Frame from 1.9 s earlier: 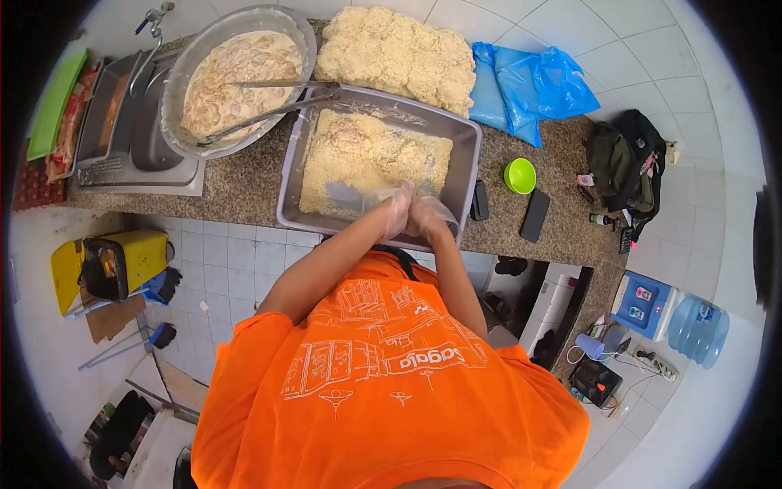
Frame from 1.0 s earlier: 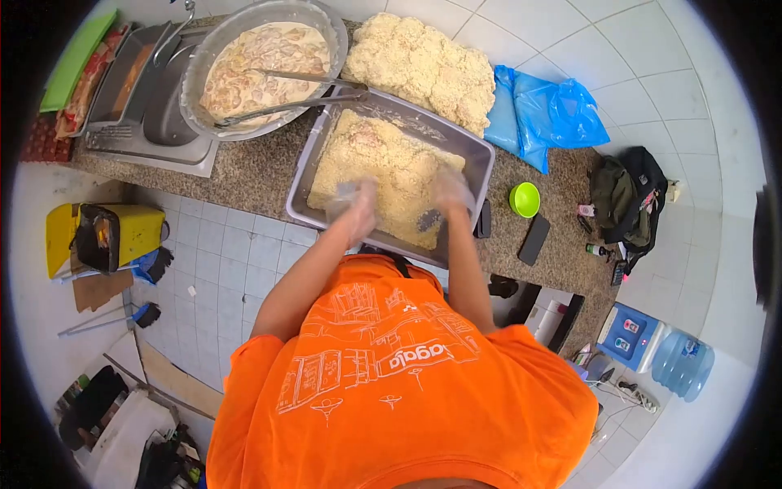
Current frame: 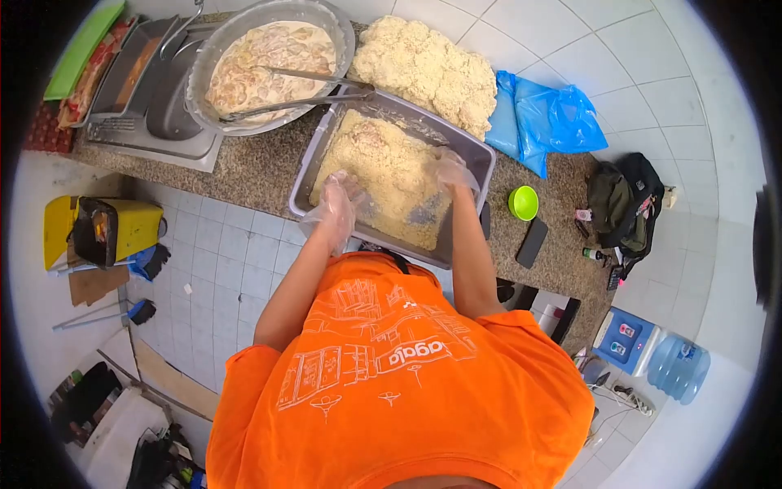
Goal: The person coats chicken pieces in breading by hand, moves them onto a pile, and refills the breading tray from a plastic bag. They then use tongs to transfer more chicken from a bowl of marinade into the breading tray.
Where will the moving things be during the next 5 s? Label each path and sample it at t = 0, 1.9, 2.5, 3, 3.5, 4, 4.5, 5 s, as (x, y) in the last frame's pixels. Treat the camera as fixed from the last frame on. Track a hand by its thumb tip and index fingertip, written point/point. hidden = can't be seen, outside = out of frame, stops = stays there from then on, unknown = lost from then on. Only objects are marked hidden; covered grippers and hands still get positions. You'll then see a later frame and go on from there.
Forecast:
breaded chicken piece: (370, 142) (370, 142) (366, 144) (400, 188) (392, 194) (396, 213) stops
left hand: (341, 171)/(349, 171) (323, 172)/(329, 173) (318, 169)/(329, 170) (331, 169)/(338, 170) (320, 168)/(324, 170) (329, 170)/(336, 172) (316, 173)/(322, 169) (361, 184)/(351, 183)
right hand: (430, 163)/(433, 154) (381, 174)/(384, 175) (373, 138)/(383, 143) (415, 201)/(426, 201) (414, 194)/(420, 195) (383, 176)/(387, 166) (360, 151)/(365, 145) (435, 180)/(436, 177)

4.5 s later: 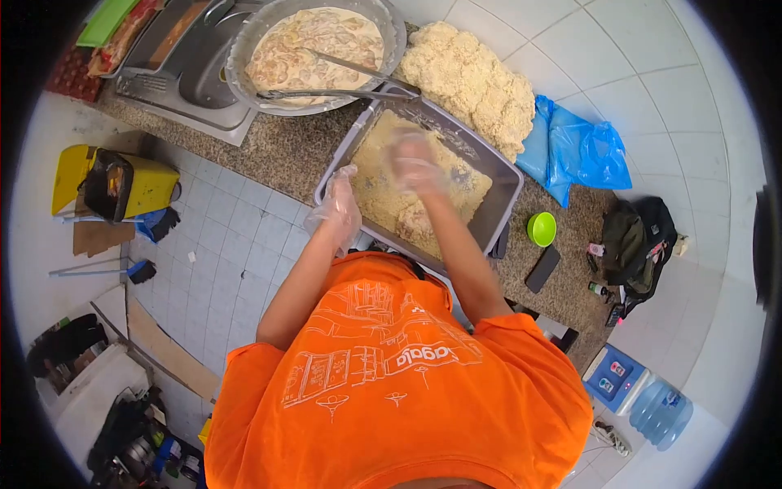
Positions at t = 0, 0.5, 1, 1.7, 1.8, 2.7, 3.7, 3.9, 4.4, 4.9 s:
breaded chicken piece: (413, 220) (413, 220) (413, 220) (413, 211) (409, 211) (443, 179) (444, 182) (438, 181) (438, 189) (433, 201)
left hand: (349, 166)/(355, 162) (391, 184)/(380, 181) (413, 164)/(418, 171) (380, 175)/(390, 185) (377, 174)/(388, 184) (365, 169)/(366, 176) (399, 158)/(411, 166) (377, 161)/(390, 171) (368, 169)/(385, 179) (382, 158)/(383, 164)
right hand: (395, 152)/(400, 147) (462, 192)/(463, 190) (431, 175)/(432, 181) (428, 200)/(435, 194) (422, 209)/(430, 199) (432, 224)/(432, 221) (447, 185)/(454, 182) (430, 172)/(432, 173) (434, 179)/(442, 168) (454, 157)/(454, 160)

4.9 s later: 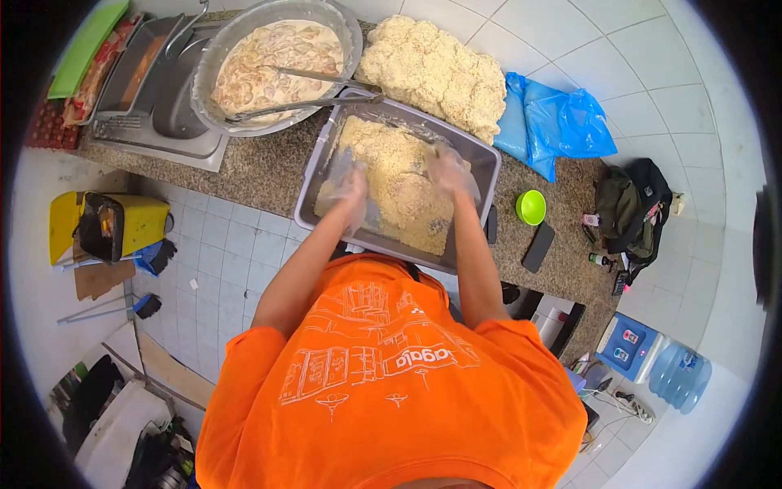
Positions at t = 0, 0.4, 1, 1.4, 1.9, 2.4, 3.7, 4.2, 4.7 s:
breaded chicken piece: (412, 194) (412, 194) (412, 194) (408, 192) (427, 187) (428, 48) (439, 64) stops
breaded chicken piece: hidden hidden (384, 147) (384, 147) (384, 147) (384, 147) (390, 145) (404, 202) (408, 208)
left hand: (357, 161)/(360, 167) (394, 161)/(389, 163) (361, 179)/(370, 182) (351, 174)/(363, 178) (349, 173)/(361, 175) (348, 174)/(360, 174) (337, 170)/(346, 171) (333, 164)/(343, 166) (388, 161)/(381, 165)
right hand: (427, 149)/(429, 151) (414, 159)/(412, 162) (417, 177)/(417, 167) (411, 196)/(413, 181) (431, 181)/(431, 168) (428, 37)/(435, 30) (386, 135)/(396, 133) (417, 206)/(426, 212) (438, 173)/(443, 173)

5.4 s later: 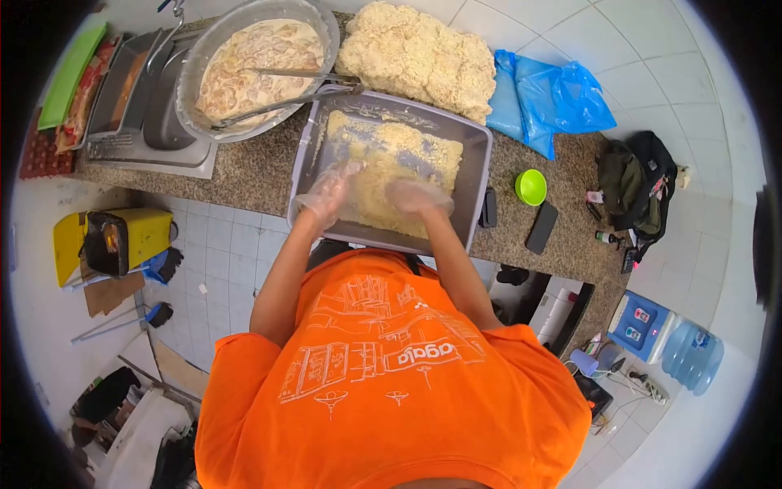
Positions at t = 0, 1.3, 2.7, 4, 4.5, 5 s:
breaded chicken piece: (393, 193) (396, 174) (398, 178) (428, 25) (436, 36) (445, 48)
left hand: (354, 166)/(355, 167) (341, 173)/(342, 177) (342, 178)/(359, 182) (334, 181)/(351, 182) (333, 168)/(345, 170) (329, 166)/(340, 167)
right hand: (408, 192)/(407, 182) (402, 226)/(393, 213) (412, 175)/(421, 180) (405, 2)/(418, 1) (402, 30)/(408, 4) (425, 163)/(426, 146)

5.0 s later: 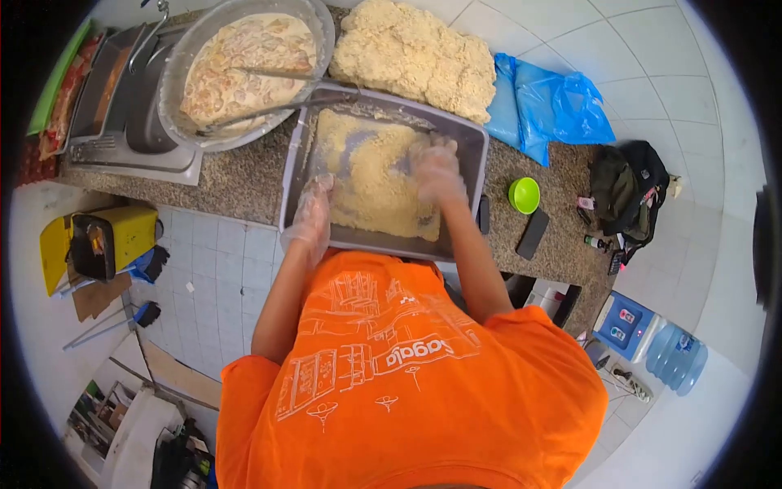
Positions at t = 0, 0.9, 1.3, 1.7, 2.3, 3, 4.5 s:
left hand: (322, 177)/(333, 176) (319, 171)/(326, 166) (340, 186)/(340, 188) (403, 221)/(396, 219) (404, 188)/(407, 201) (421, 177)/(404, 168) (77, 272)/(79, 261)
right hand: (421, 174)/(422, 155) (411, 217)/(413, 200) (422, 205)/(425, 197) (407, 221)/(417, 213) (409, 178)/(398, 175) (408, 175)/(401, 164) (75, 241)/(82, 236)

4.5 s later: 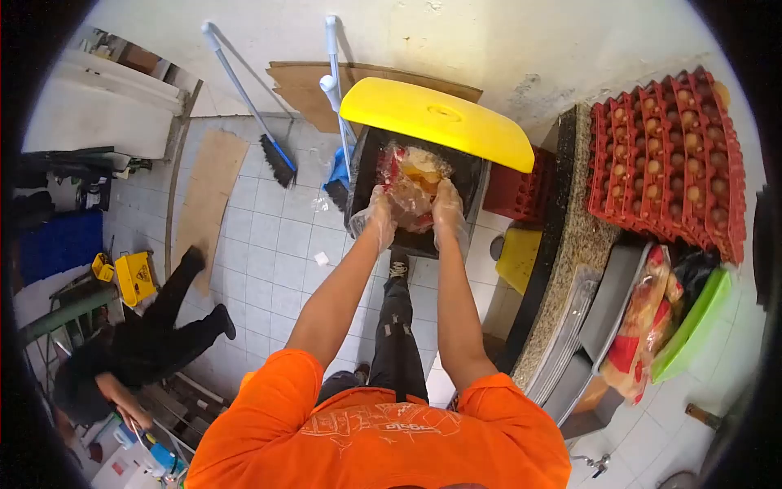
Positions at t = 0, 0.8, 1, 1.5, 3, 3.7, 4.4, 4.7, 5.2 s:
left hand: (381, 182)/(400, 187) (431, 210)/(453, 224) (454, 274)/(467, 273) (424, 469)/(422, 463) outside outside outside outside outside
right hand: (442, 180)/(441, 184) (457, 242)/(451, 220) (447, 371)/(451, 319) outside outside outside outside outside outside

